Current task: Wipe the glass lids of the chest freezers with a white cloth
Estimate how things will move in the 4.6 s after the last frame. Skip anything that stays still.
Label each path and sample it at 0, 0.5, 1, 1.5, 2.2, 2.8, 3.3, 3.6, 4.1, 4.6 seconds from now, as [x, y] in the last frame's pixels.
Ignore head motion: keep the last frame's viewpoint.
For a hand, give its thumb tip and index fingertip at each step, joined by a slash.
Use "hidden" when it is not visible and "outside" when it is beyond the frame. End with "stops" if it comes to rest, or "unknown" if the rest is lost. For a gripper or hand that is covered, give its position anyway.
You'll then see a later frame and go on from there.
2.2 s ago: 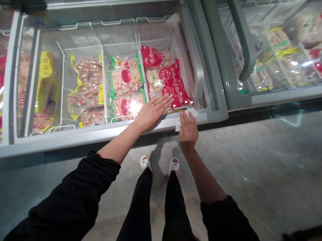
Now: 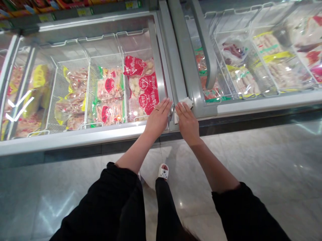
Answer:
white cloth: [183, 109] [182, 101] [182, 96] [180, 92] [180, 85] [180, 87] [179, 76] [179, 74] stops
left hand: [163, 115]/[173, 102] [162, 117]/[171, 101] [163, 118]/[168, 102] [164, 117]/[168, 101] [161, 88]/[162, 70] [163, 79]/[164, 62] [163, 80]/[164, 62] [163, 80]/[164, 63] [163, 81]/[164, 62] [164, 82]/[164, 64]
right hand: [181, 116]/[173, 107] [183, 109]/[175, 96] [181, 104]/[174, 91] [181, 100]/[174, 86] [180, 94]/[171, 82] [182, 94]/[173, 81] [180, 86]/[170, 72] [179, 83]/[172, 69] [179, 81]/[171, 66] [179, 80]/[170, 69]

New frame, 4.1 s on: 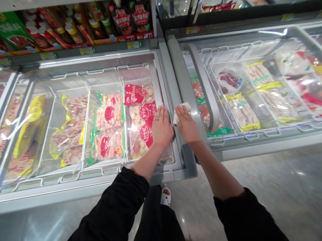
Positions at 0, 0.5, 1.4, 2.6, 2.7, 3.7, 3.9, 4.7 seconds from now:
white cloth: [182, 112] [181, 112] [178, 103] [175, 98] [176, 97] [175, 89] [173, 85] [172, 80]
left hand: [166, 123]/[167, 106] [167, 124]/[167, 107] [166, 124]/[166, 109] [160, 107]/[161, 91] [160, 107]/[161, 92] [162, 106]/[160, 89] [163, 106]/[160, 91] [156, 84]/[156, 72]
right hand: [182, 121]/[173, 107] [182, 121]/[173, 109] [180, 113]/[169, 101] [178, 107]/[167, 96] [178, 105]/[168, 94] [177, 97]/[169, 86] [173, 93]/[168, 81] [175, 90]/[164, 78]

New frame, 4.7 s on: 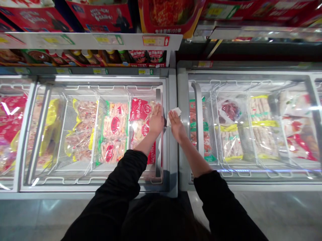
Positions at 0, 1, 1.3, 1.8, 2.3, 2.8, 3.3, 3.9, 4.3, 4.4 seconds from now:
white cloth: [174, 115] [172, 99] [173, 98] [174, 97] [173, 94] [173, 87] [172, 84] [171, 81] [172, 82] [168, 80]
left hand: [159, 116]/[161, 105] [161, 113]/[161, 100] [160, 113]/[161, 101] [160, 113]/[161, 100] [160, 112]/[161, 100] [160, 113]/[161, 99] [160, 112]/[161, 99] [161, 103]/[162, 93] stops
right hand: [175, 124]/[167, 112] [172, 108]/[167, 95] [174, 106]/[168, 93] [174, 105]/[168, 93] [173, 104]/[167, 91] [173, 95]/[167, 84] [173, 91]/[167, 81] [172, 89]/[165, 80] [172, 89]/[166, 80] [167, 86]/[162, 79]

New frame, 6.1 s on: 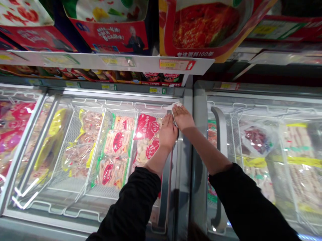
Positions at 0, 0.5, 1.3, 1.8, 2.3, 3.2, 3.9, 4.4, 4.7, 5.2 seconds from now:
white cloth: [177, 110] [177, 114] [178, 119] [178, 119] [178, 128] [177, 118] [177, 126] [176, 137] [177, 138] [175, 162]
left hand: [172, 125]/[173, 115] [172, 125]/[173, 115] [162, 130]/[164, 120] [154, 132]/[154, 121] [154, 132]/[154, 121] [154, 132]/[154, 121] [154, 132]/[155, 121] [154, 130]/[155, 120] [155, 133]/[156, 121] [157, 164]/[160, 152]
right hand: [174, 114]/[172, 107] [176, 120]/[172, 113] [176, 125]/[172, 118] [176, 126]/[174, 119] [175, 135]/[173, 128] [176, 125]/[172, 118] [174, 132]/[171, 125] [175, 142]/[171, 134] [176, 143]/[171, 134] [175, 168]/[170, 157]

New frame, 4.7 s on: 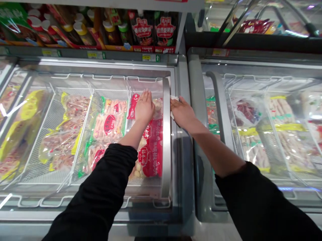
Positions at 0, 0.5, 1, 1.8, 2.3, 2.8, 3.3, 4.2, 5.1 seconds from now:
white cloth: [174, 105] [175, 129] [174, 139] [175, 139] [176, 158] [175, 175] [176, 183] [171, 211] [159, 210]
left hand: [150, 103]/[151, 91] [155, 134]/[158, 121] [155, 133]/[158, 120] [155, 132]/[158, 119] [154, 142]/[158, 128] [155, 157]/[160, 142] [155, 158]/[161, 142] [157, 154]/[159, 139] [133, 205]/[137, 187]
right hand: [174, 110]/[168, 103] [175, 134]/[169, 125] [173, 144]/[168, 135] [173, 146]/[169, 135] [175, 168]/[166, 154] [176, 183]/[170, 168] [176, 193]/[170, 177] [175, 222]/[164, 203] [162, 220]/[152, 202]

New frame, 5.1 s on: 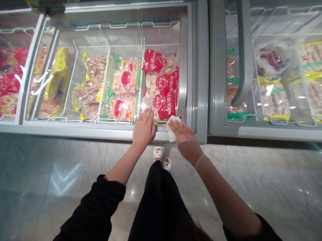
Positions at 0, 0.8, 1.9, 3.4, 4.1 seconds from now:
white cloth: [174, 128] [168, 124] [162, 123] [137, 122] [136, 124]
left hand: [152, 123]/[155, 110] [150, 123]/[154, 110] [142, 118]/[147, 105] [121, 119]/[125, 107] [122, 119]/[126, 107]
right hand: [177, 133]/[168, 124] [171, 134]/[161, 125] [165, 134]/[158, 124] [140, 129]/[132, 120] [140, 131]/[132, 124]

